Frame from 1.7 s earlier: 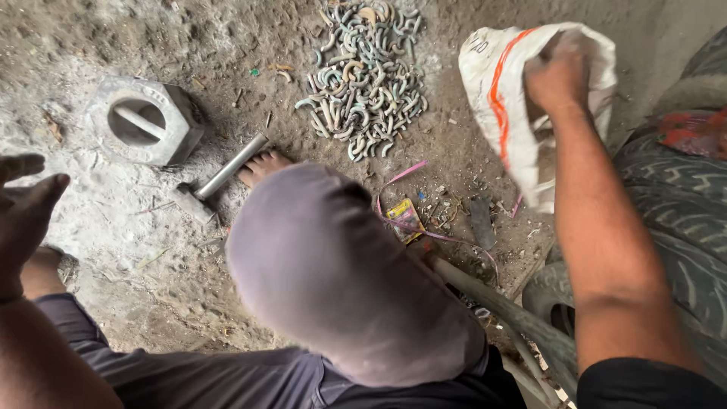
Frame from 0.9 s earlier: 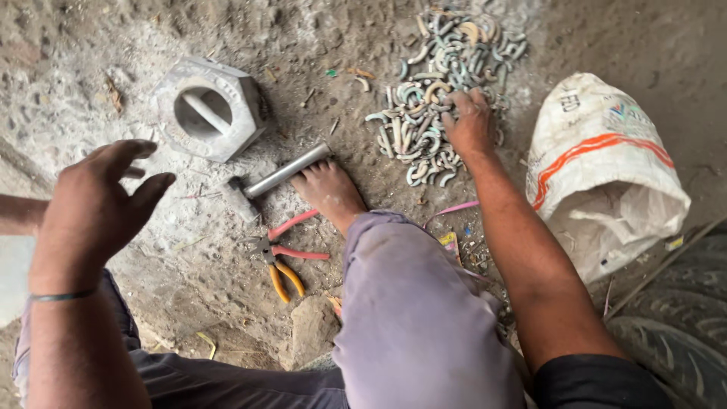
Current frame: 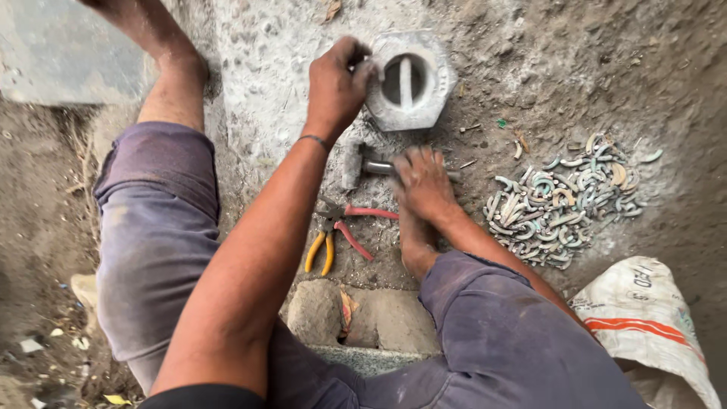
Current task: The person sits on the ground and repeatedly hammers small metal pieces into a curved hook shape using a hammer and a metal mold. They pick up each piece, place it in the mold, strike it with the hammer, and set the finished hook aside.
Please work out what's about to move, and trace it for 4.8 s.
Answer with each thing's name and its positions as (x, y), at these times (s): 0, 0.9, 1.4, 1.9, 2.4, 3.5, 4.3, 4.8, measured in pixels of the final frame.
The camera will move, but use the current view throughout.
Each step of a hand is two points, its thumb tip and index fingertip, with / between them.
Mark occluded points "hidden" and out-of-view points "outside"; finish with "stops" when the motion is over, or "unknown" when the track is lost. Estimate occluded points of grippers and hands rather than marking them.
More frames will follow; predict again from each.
steel-handled hammer: (373, 166) (462, 81) (521, 84) (556, 51) (500, 54) (471, 38) (442, 64) (473, 72)
small curved metal piece: (367, 59) (388, 58) (395, 58) (397, 62) (397, 65) (399, 62) (384, 47) (399, 69)
left hand: (366, 62)/(363, 54) (375, 64)/(374, 62) (379, 61)/(379, 60) (381, 60)/(378, 58) (377, 63)/(379, 51) (385, 60)/(386, 50) (382, 51)/(382, 33) (399, 84)/(386, 83)
right hand: (389, 182)/(397, 162) (448, 114)/(445, 113) (474, 95)/(469, 107) (491, 97)/(477, 105) (458, 94)/(462, 115) (463, 85)/(464, 102) (437, 103)/(453, 123) (450, 101)/(457, 112)

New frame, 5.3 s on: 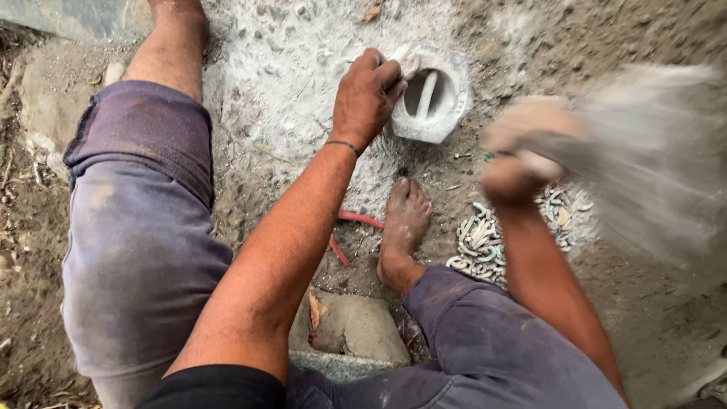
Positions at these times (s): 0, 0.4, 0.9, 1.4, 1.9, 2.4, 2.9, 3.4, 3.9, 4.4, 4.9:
steel-handled hammer: (619, 153) (655, 44) (451, 103) (455, 109) (552, 67) (492, 87) (437, 84) (626, 71) (445, 74) (434, 89) (568, 72)
left hand: (403, 85)/(390, 86) (402, 85)/(391, 80) (402, 82)/(392, 79) (393, 69)/(392, 51) (396, 59)/(396, 51) (399, 61)/(401, 56) (405, 67)/(399, 61) (408, 69)/(396, 66) (406, 68)/(396, 64) (403, 72)/(393, 65) (404, 69)/(390, 67)
right hand: (506, 124)/(493, 126) (550, 106)/(525, 113) (440, 129)/(437, 150) (440, 139)/(431, 158) (507, 121)/(489, 129) (468, 131)/(464, 145) (432, 119)/(442, 136) (531, 123)/(516, 119) (444, 111)/(449, 125) (436, 117)/(443, 134) (499, 109)/(484, 119)

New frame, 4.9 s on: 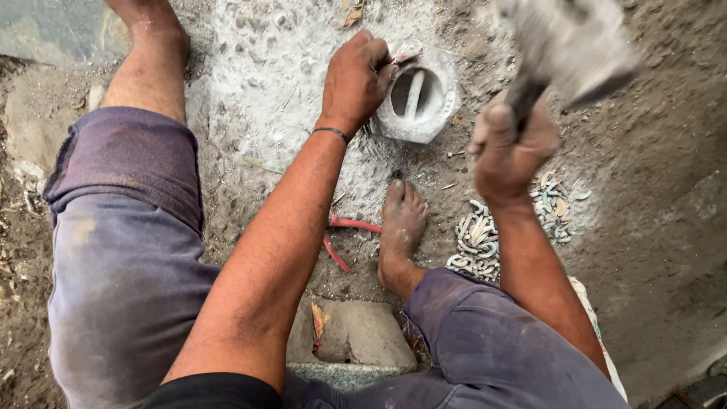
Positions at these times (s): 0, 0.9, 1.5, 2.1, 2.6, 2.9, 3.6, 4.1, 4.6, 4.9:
steel-handled hammer: (554, 59) (495, 68) (491, 70) (401, 181) (376, 193) stops
small curved metal piece: (404, 59) (395, 51) (400, 63) (403, 52) (422, 78) (458, 109) hidden hidden (446, 117) (439, 126)
left hand: (393, 65)/(378, 64) (388, 62)/(376, 63) (390, 71)/(385, 69) (389, 56)/(386, 56) (419, 75)/(424, 81) (437, 105)/(440, 112) (390, 30)/(390, 40) (412, 50)/(405, 65) (444, 105)/(433, 115) (446, 106)/(436, 112)
right hand: (488, 101)/(475, 112) (469, 120)/(460, 128) (466, 122)/(459, 127) (406, 199)/(420, 200) (447, 137)/(452, 127) (440, 106)/(445, 97) (440, 122)/(450, 125) (435, 135)/(448, 135) (449, 126)/(462, 122) (450, 125)/(453, 117)

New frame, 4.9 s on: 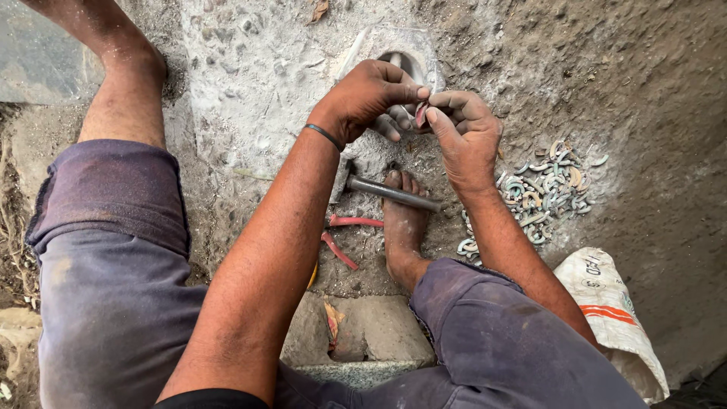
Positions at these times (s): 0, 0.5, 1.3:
steel-handled hammer: (367, 186) (367, 186) (410, 145)
small curved metal piece: (421, 112) (402, 90) (376, 59)
left hand: (424, 90)/(417, 98) (396, 78)/(396, 74) (361, 56)/(357, 51)
right hand: (432, 110)/(434, 101) (412, 143)/(417, 142) (406, 166)/(407, 165)

